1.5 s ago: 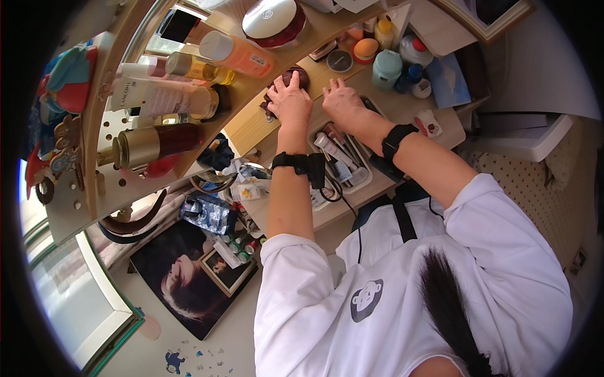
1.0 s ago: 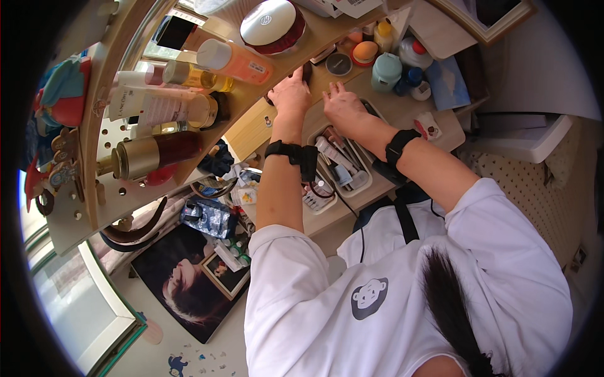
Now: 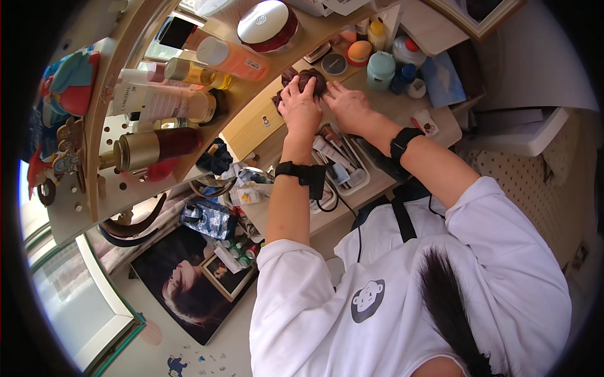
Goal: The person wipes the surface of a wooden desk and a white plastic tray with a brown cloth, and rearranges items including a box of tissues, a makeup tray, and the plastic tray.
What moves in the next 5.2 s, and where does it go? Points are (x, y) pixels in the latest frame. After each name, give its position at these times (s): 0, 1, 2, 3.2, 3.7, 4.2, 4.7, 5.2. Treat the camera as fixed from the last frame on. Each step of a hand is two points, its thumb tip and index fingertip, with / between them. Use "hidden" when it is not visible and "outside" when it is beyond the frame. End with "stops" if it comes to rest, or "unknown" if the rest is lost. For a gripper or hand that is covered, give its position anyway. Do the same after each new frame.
brown cloth: (304, 83) (287, 90) (248, 114) (249, 125) (304, 85) (305, 92) (293, 209) (326, 236)
left hand: (315, 98)/(313, 79) (302, 97)/(293, 81) (256, 114)/(245, 105) (260, 129)/(249, 118) (319, 97)/(315, 80) (318, 109)/(314, 88) (285, 219)/(280, 196) (309, 221)/(327, 222)
right hand: (338, 121)/(325, 91) (323, 112)/(316, 89) (335, 132)/(311, 92) (326, 113)/(310, 92) (330, 99)/(323, 81) (340, 102)/(329, 85) (340, 186)/(333, 181) (334, 211)/(327, 200)

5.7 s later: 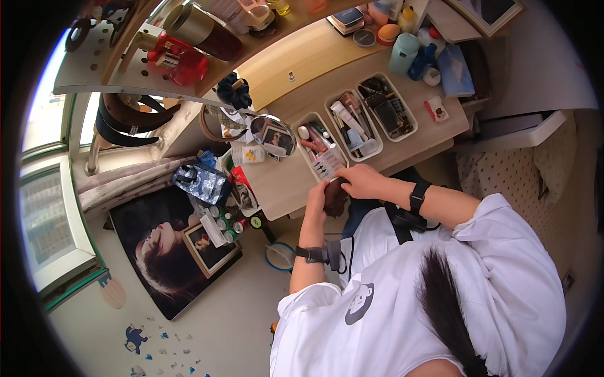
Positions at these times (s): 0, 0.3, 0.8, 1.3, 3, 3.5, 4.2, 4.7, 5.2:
brown cloth: (335, 197) (339, 197) (342, 185) (338, 178) (335, 135) (336, 158) (324, 128) (344, 114) (387, 134)
white tray with pink cosmetics and clear vials: (319, 147) (324, 142) (332, 123) (300, 109) (259, 79) stops
white tray with tubes and makeup pencils: (353, 126) (353, 126) (353, 126) (353, 126) (352, 127) (349, 128) (363, 126) (386, 116) (391, 81)
black and gold makeup pen: hidden hidden hidden hidden hidden hidden (344, 130) (372, 103) (359, 108)
left hand: (325, 178)/(333, 182) (329, 182)/(335, 187) (331, 169)/(335, 172) (321, 162)/(336, 168) (339, 134)/(327, 130) (334, 146)/(333, 143) (316, 118)/(315, 113) (326, 102)/(338, 91) (382, 125)/(377, 112)
right hand: (344, 186)/(338, 175) (354, 192)/(343, 180) (350, 136)/(349, 119) (316, 108)/(311, 109) (381, 153)/(382, 143) (367, 146)/(376, 144) (391, 129)/(384, 115) (418, 118)/(407, 107) (424, 97)/(416, 86)

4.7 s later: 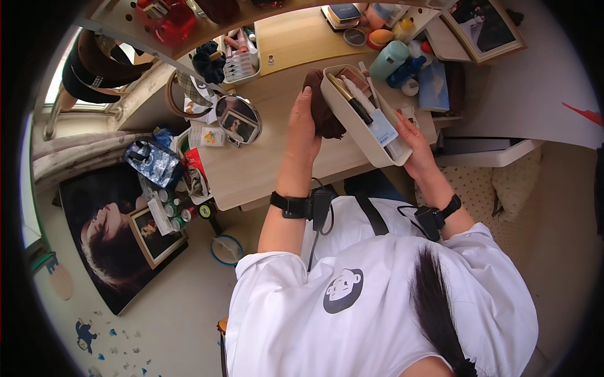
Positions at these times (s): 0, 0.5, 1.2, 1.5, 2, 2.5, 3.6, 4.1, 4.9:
brown cloth: (322, 106) (364, 132) (302, 130) (309, 140) (300, 152) (303, 149) (327, 128) (349, 97) (328, 119)
white tray with tubes and makeup pencils: (366, 114) (379, 82) (352, 113) (332, 73) (278, 43) stops
white tray with dark hair clips: (364, 97) (364, 97) (364, 97) (364, 97) (364, 97) (364, 97) (379, 112) (395, 126) (390, 147)
black and gold makeup pen: (351, 100) (337, 103) (316, 108) (305, 73) hidden hidden hidden hidden hidden
left hand: (306, 90)/(320, 82) (363, 122)/(356, 110) (281, 109)/(295, 103) (291, 123)/(301, 120) (284, 139)/(293, 138) (287, 134)/(295, 133) (329, 128)/(322, 117) (362, 111)/(351, 86) (336, 99)/(340, 96)
right hand: (396, 122)/(385, 110) (406, 103)/(399, 92) (374, 123)/(365, 109) (353, 81)/(348, 73) (291, 47)/(293, 37) (350, 79)/(349, 66) (406, 130)/(397, 130) (418, 139)/(408, 131) (426, 155)/(415, 150)

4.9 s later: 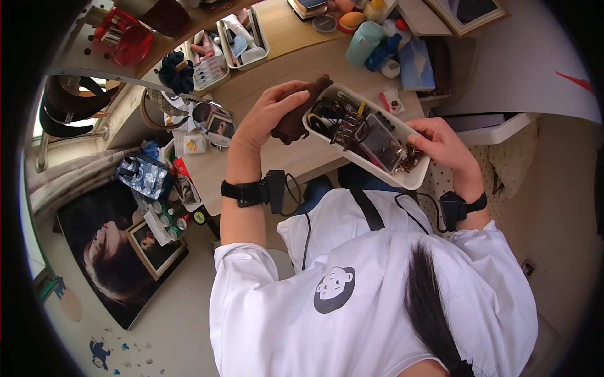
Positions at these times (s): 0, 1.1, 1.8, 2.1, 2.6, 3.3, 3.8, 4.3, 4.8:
brown cloth: (298, 113) (272, 123) (292, 156) (293, 157) (294, 157) (307, 156) (331, 139) (295, 149) (286, 148)
white tray with dark hair clips: (366, 135) (349, 114) (326, 110) (321, 109) (322, 110) (322, 110) (320, 109) (323, 110) (302, 45)
left hand: (303, 91)/(309, 87) (273, 110)/(272, 108) (295, 145)/(294, 143) (295, 147)/(293, 144) (298, 147)/(296, 145) (310, 149)/(306, 145) (349, 147)/(349, 137) (301, 160)/(296, 147) (293, 155)/(284, 145)
right hand: (409, 139)/(398, 134) (385, 110)/(379, 104) (353, 117)/(351, 111) (349, 128)/(347, 115) (349, 127)/(348, 118) (333, 103)/(334, 93) (350, 118)/(351, 120) (351, 120)/(350, 117) (328, 61)/(329, 65)

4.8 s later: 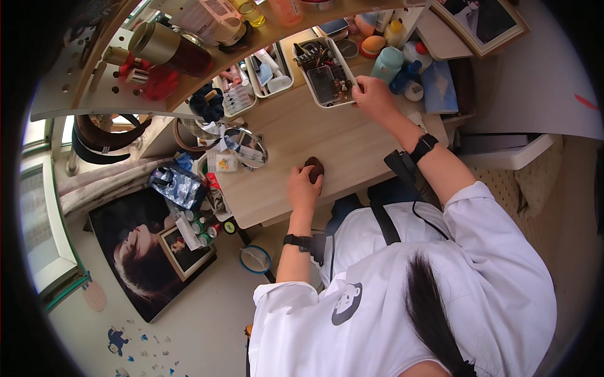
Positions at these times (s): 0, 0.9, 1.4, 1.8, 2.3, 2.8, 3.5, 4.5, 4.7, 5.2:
white tray with tubes and makeup pencils: (268, 69) (268, 69) (268, 69) (268, 69) (268, 69) (268, 69) (268, 69) (326, 130) (346, 142) (364, 150)
white tray with dark hair clips: (326, 73) (307, 53) stops
left hand: (320, 177)/(312, 167) (320, 178)/(312, 170) (323, 175)/(315, 168) (322, 175)/(313, 169) (323, 175)/(314, 168) (324, 176)/(314, 167) (322, 176)/(314, 167) (313, 172)/(300, 161) (326, 142)/(308, 121) (355, 140)/(345, 121)
right hand: (351, 88)/(353, 91) (253, 121)/(256, 124) (252, 105)/(252, 110) (251, 103)/(253, 107) (259, 104)/(262, 110) (210, 111)/(201, 100) (281, 102)/(281, 104) (363, 147)/(354, 139) (389, 157)/(378, 147) (409, 163)/(398, 147)

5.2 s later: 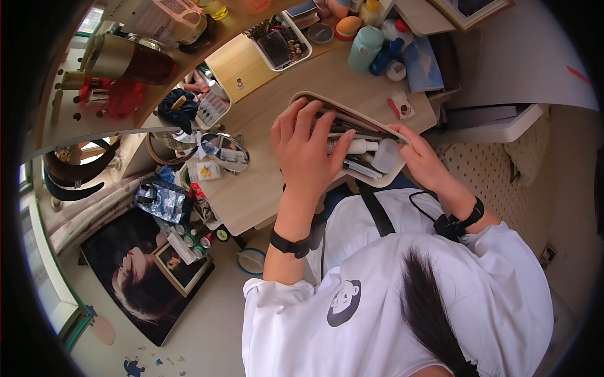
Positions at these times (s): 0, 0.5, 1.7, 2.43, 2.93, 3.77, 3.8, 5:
white tray with tubes and makeup pencils: (353, 139) (349, 150) (355, 153) (343, 112) (343, 99) (338, 100) (338, 100) hidden
black and gold makeup pen: hidden hidden (340, 189) (374, 158) (391, 143) stops
left hand: (341, 130)/(329, 110) (351, 150)/(326, 131) (344, 150)/(327, 130) (338, 147)/(328, 134) (348, 131)/(344, 118) (343, 153)/(340, 145) (343, 155)/(340, 147) (353, 145)/(350, 146)
right hand: (401, 147)/(387, 131) (405, 141)/(389, 129) (409, 135)/(391, 129) (373, 116)/(369, 107) (372, 103)/(373, 96) (394, 147)/(393, 139) (394, 147)/(393, 140) (385, 192)/(384, 188)

